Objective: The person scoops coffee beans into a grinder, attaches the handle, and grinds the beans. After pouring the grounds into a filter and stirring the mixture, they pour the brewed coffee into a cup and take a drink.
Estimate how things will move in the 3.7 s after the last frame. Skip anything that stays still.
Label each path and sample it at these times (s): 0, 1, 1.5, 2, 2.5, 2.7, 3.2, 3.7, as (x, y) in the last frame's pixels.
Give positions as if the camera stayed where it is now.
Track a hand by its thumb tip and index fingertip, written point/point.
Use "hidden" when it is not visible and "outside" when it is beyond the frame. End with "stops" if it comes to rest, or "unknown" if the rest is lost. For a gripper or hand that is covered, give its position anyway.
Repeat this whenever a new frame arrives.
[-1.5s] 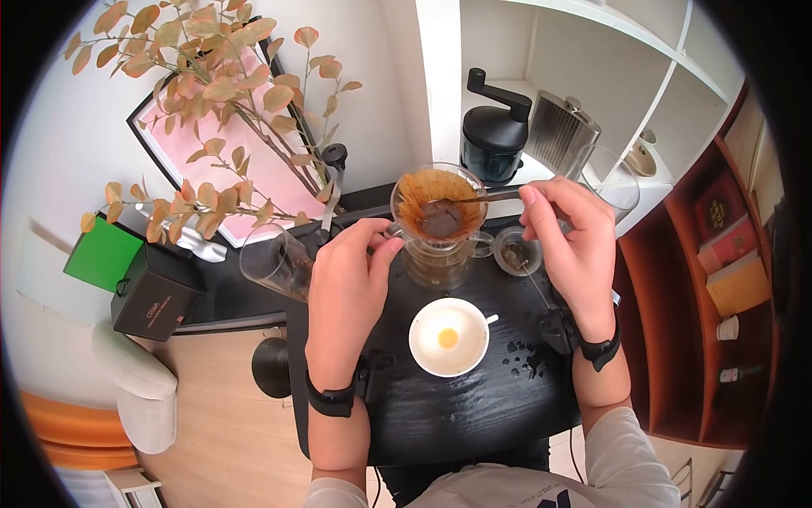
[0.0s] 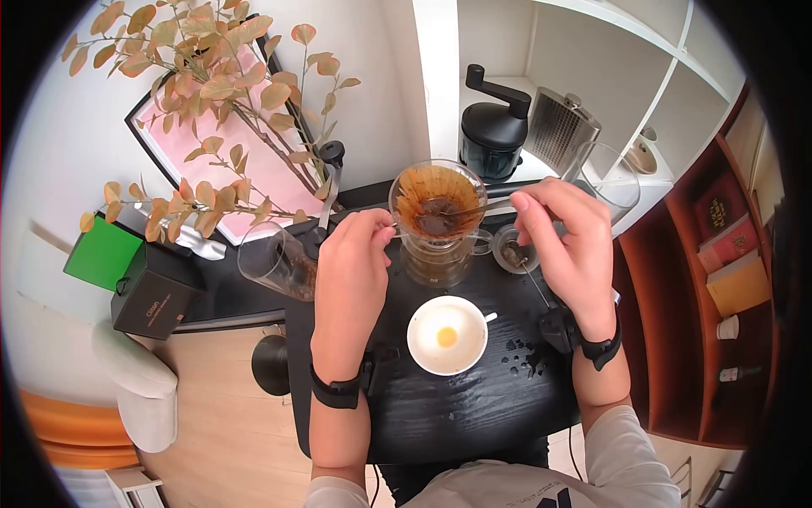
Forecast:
long thin dark stirring spoon: (482, 207) (482, 196) (482, 211) (482, 213) (482, 206) (485, 197) (485, 189) (490, 191)

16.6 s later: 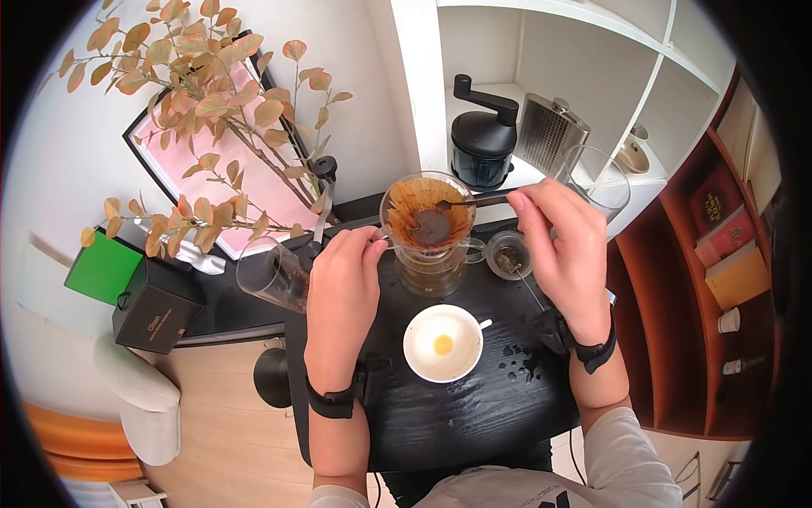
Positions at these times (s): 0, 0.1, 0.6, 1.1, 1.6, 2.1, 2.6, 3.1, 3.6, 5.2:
right hand: (512, 199)/(517, 201) (514, 201)/(519, 204) (507, 213)/(514, 216) (503, 213)/(511, 215) (500, 210)/(505, 207) (498, 208)/(502, 207) (495, 211)/(499, 206) (493, 215)/(501, 211) stops

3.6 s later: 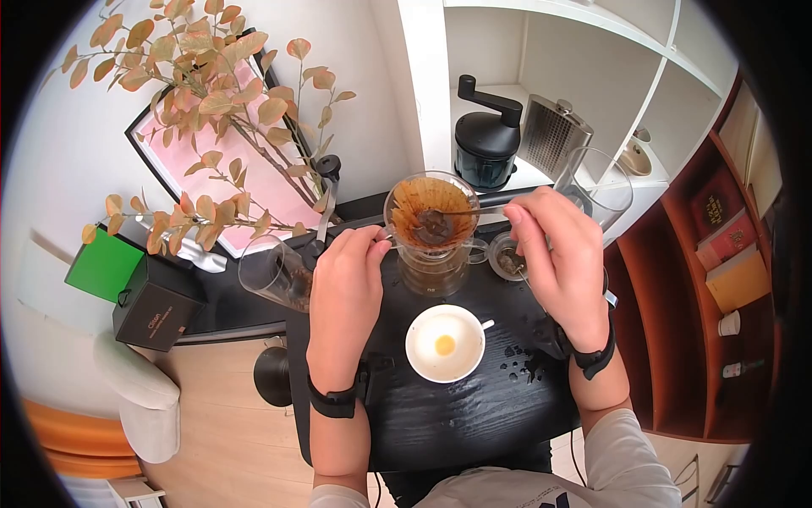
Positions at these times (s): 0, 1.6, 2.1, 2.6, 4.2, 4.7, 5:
long thin dark stirring spoon: (473, 212) (475, 208) (474, 205) (475, 198) (470, 209) (460, 224) (462, 220)
right hand: (503, 214)/(508, 213) (503, 212)/(511, 214) (507, 206)/(511, 204) (510, 201)/(515, 202) (496, 215)/(501, 211) (481, 235)/(493, 231) (480, 234)/(497, 232)

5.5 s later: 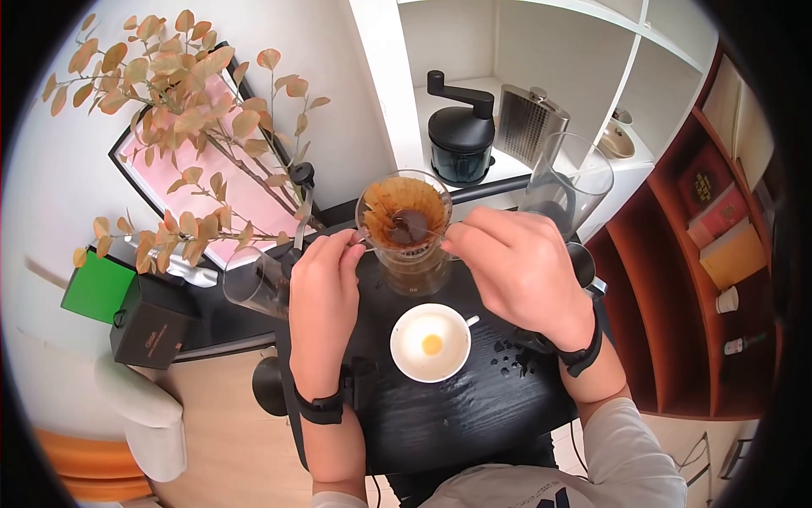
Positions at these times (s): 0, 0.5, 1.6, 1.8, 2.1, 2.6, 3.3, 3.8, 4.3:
long thin dark stirring spoon: (431, 231) (433, 227) (445, 213) (440, 205) (440, 201) (441, 207) (439, 217) (439, 214) (440, 204)
left hand: (353, 246)/(352, 233) (356, 249)/(351, 235) (349, 251)/(343, 230) (347, 248)/(338, 224) (344, 252)/(333, 233) (352, 247)/(344, 227) (353, 241)/(352, 226) (355, 243)/(353, 232) (353, 242)/(350, 226)
right hand: (457, 252)/(461, 242) (458, 247)/(464, 240) (474, 195)/(483, 201) (476, 179)/(486, 187) (477, 177)/(482, 186) (475, 183)/(480, 183) (462, 184)/(475, 193) (464, 185)/(478, 190) (470, 178)/(482, 187)

